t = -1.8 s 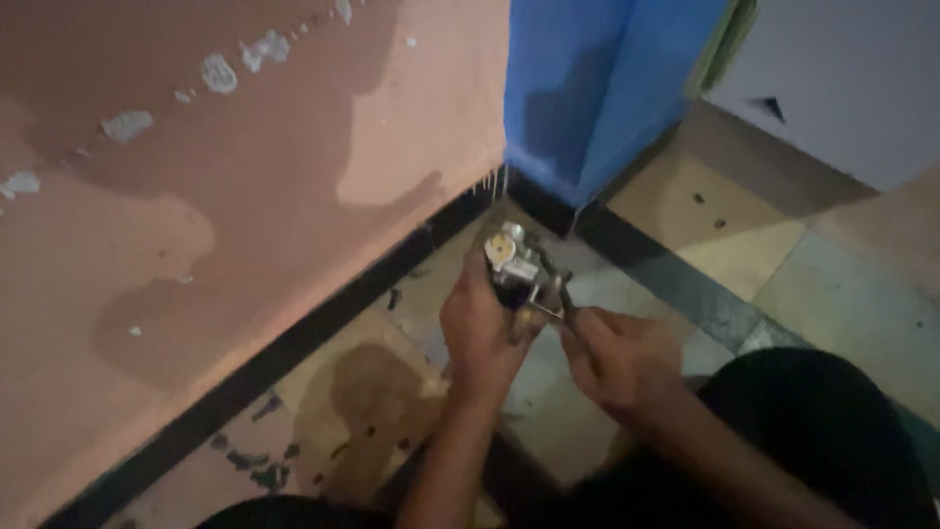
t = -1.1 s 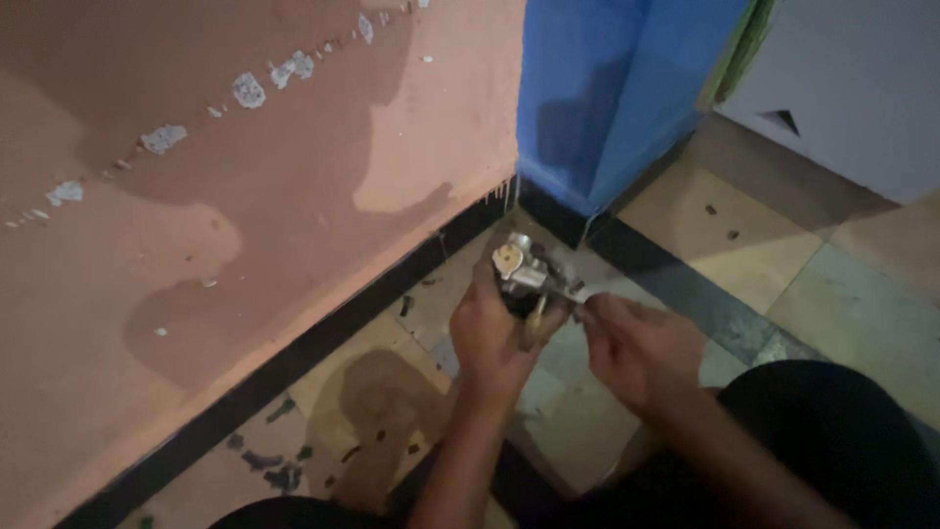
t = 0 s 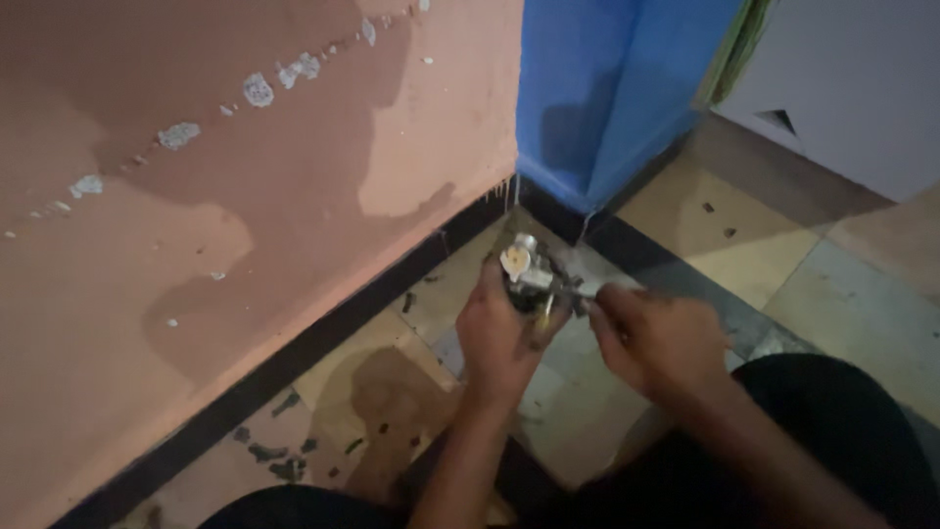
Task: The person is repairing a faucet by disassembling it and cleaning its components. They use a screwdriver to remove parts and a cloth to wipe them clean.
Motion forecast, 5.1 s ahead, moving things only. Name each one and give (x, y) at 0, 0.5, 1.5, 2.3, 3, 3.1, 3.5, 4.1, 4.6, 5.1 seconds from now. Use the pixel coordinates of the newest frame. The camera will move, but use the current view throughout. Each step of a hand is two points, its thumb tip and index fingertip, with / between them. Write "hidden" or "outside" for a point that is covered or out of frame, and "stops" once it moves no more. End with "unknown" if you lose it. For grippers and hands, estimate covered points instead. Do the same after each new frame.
metal faucet valve assembly: (535, 287) (538, 302) (554, 298) (552, 302) (548, 298) (548, 297) (551, 292) (566, 294) (571, 290) (556, 289)
orange-handled knife: (593, 298) (607, 304) (582, 315) (576, 335) (591, 318) (584, 324) (572, 349) (595, 360) (601, 347) (575, 367)
left hand: (571, 291)/(510, 250) (555, 285)/(514, 257) (550, 306)/(533, 269) (553, 306)/(514, 263) (552, 308)/(516, 260) (552, 301)/(521, 254) (552, 310)/(507, 254) (574, 302)/(547, 245) (572, 296)/(549, 245) (553, 300)/(525, 243)
right hand: (581, 323)/(593, 318) (614, 315)/(618, 309) (582, 348)/(584, 339) (593, 350)/(594, 335) (594, 347)/(593, 328) (585, 347)/(584, 332) (589, 351)/(582, 371) (594, 348)/(600, 384) (600, 359)/(603, 395) (595, 360)/(590, 385)

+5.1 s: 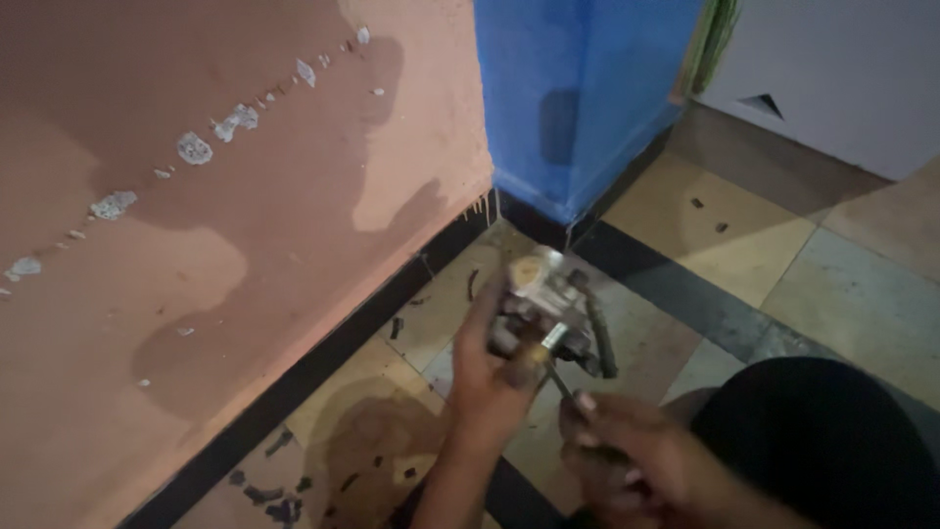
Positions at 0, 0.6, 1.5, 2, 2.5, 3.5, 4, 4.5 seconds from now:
metal faucet valve assembly: (546, 316) (498, 316) (503, 332) (515, 322) (528, 332) (540, 319) (543, 335) (541, 336)
orange-handled knife: (571, 401) hidden hidden (562, 361) (552, 339) (562, 295) (568, 307) (565, 305)
left hand: (544, 327)/(511, 269) (495, 323)/(454, 267) (490, 313)/(459, 279) (515, 332)/(478, 276) (519, 319)/(492, 277) (532, 325)/(495, 271) stops
right hand: (591, 393)/(588, 420) (576, 332)/(585, 332) (569, 324)/(576, 323) (568, 384)/(561, 401) (560, 348)/(562, 359) (570, 331)/(579, 326) (574, 318)/(585, 318) (562, 325)/(570, 325)

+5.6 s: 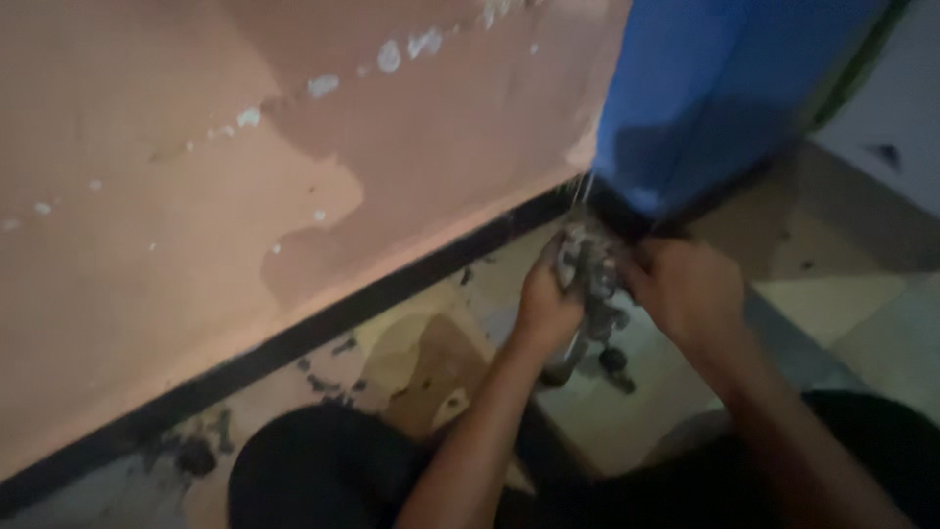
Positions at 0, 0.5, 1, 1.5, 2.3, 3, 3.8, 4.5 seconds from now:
metal faucet valve assembly: (592, 294) (598, 291) (601, 287) (587, 279) (547, 322) (548, 328) (563, 335) (571, 331)
orange-handled knife: (629, 253) (633, 253) (630, 263) (758, 189) (597, 321) (570, 299) (583, 293) (584, 309)
left hand: (586, 266)/(567, 224) (588, 277)/(579, 228) (597, 275)/(583, 216) (574, 266)/(567, 221) (537, 270)/(519, 250) (517, 265)/(526, 261) (531, 265)/(520, 258) (540, 256)/(515, 246)
right hand: (624, 264)/(647, 274) (629, 263)/(654, 275) (640, 270)/(671, 275) (778, 211)/(785, 236) (592, 310)/(574, 314) (570, 294)/(557, 295) (583, 300)/(575, 308) (588, 316)/(578, 316)

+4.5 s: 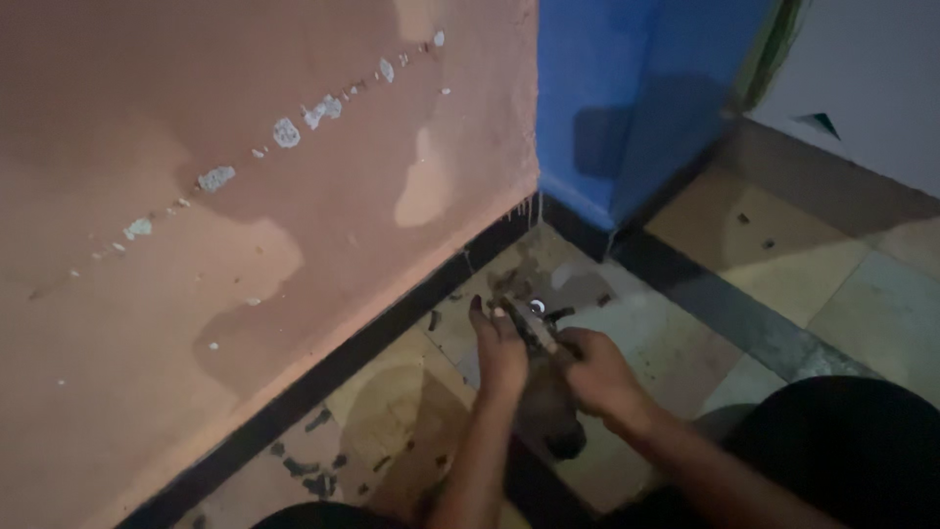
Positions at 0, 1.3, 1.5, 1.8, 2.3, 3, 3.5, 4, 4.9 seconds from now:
orange-handled knife: (552, 347) (558, 331) (551, 337) (559, 335) (553, 334) (552, 342) (612, 265) (628, 257) (633, 255)
left hand: (498, 299)/(473, 290) (502, 307)/(489, 288) (504, 306)/(501, 292) (504, 301)/(501, 289) (507, 303)/(510, 290) (505, 307)/(518, 298) (481, 317)/(479, 311) (485, 315)/(491, 316) (452, 307)/(437, 298)
right hand: (557, 355)/(548, 354) (559, 335)/(553, 341) (559, 344)/(552, 352) (564, 343)/(558, 359) (557, 339)/(554, 336) (555, 344)/(554, 347) (617, 269)/(604, 286) (642, 254)/(624, 271) (644, 254)/(626, 268)

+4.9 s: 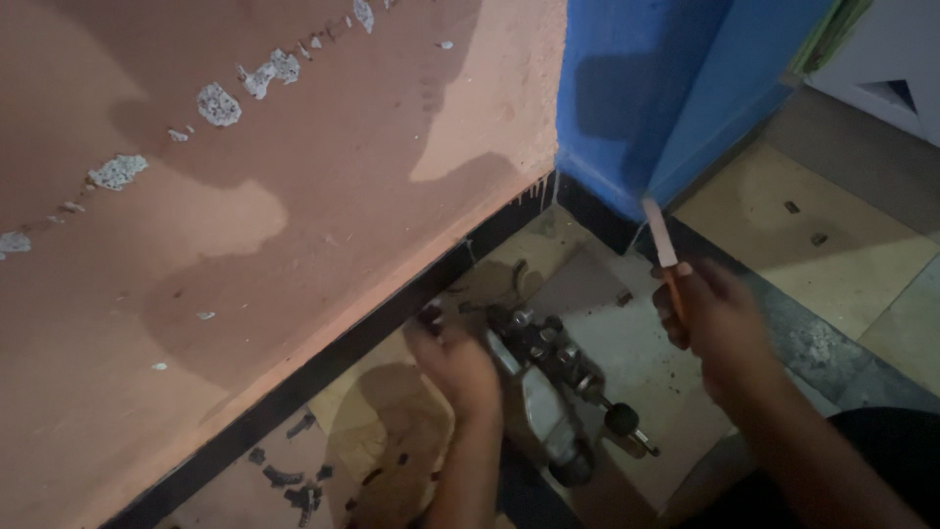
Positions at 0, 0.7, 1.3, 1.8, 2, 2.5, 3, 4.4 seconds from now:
orange-handled knife: (668, 264) (660, 270) (571, 349) (550, 360) (548, 360) (555, 361) (558, 364) (552, 379)
left hand: (446, 314)/(428, 300) (490, 310)/(482, 300) (477, 306)/(484, 301) (489, 314)/(501, 311) (488, 315)/(497, 313) (497, 318)/(504, 319) (500, 313)/(514, 312) (496, 310)/(513, 315)
right hand: (684, 265)/(658, 279) (676, 272)/(650, 283) (581, 386)/(568, 328) (563, 385)/(549, 337) (562, 381)/(545, 339) (564, 377)/(552, 345) (569, 380)/(559, 344) (564, 400)/(557, 361)

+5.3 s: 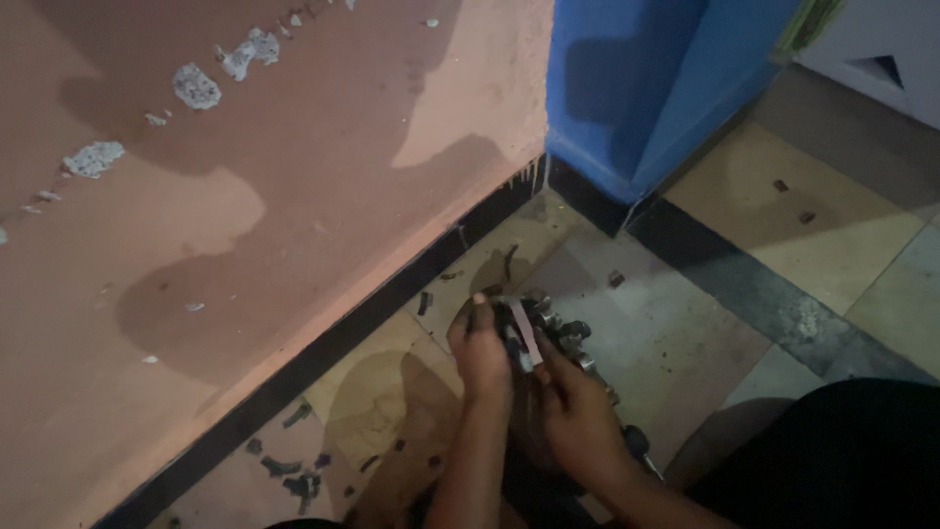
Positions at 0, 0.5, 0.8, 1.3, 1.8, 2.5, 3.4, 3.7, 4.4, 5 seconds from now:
metal faucet valve assembly: (538, 382) (540, 384) (540, 379) (559, 386) (576, 385) (542, 331) (514, 322) (512, 318) (512, 320) (503, 318)
orange-handled knife: (536, 360) (545, 364) (552, 346) (616, 261) (628, 244) (637, 242) (635, 257) (635, 249) (641, 230) (623, 266)
left hand: (478, 296)/(480, 305) (491, 290)/(503, 291) (496, 295)/(507, 300) (495, 290)/(507, 289) (568, 296)/(514, 268) (559, 368)/(558, 283) (519, 349)/(541, 278) (517, 351)/(543, 272) (529, 351)/(538, 270) (576, 346)/(543, 299)
right hand: (545, 373)/(537, 338) (557, 375)/(547, 345) (565, 369)/(553, 342) (625, 274)/(621, 266) (634, 258)/(629, 256) (641, 250)/(632, 242) (646, 286)/(627, 273) (644, 266)/(639, 262) (648, 251)/(639, 240) (626, 268)/(618, 272)

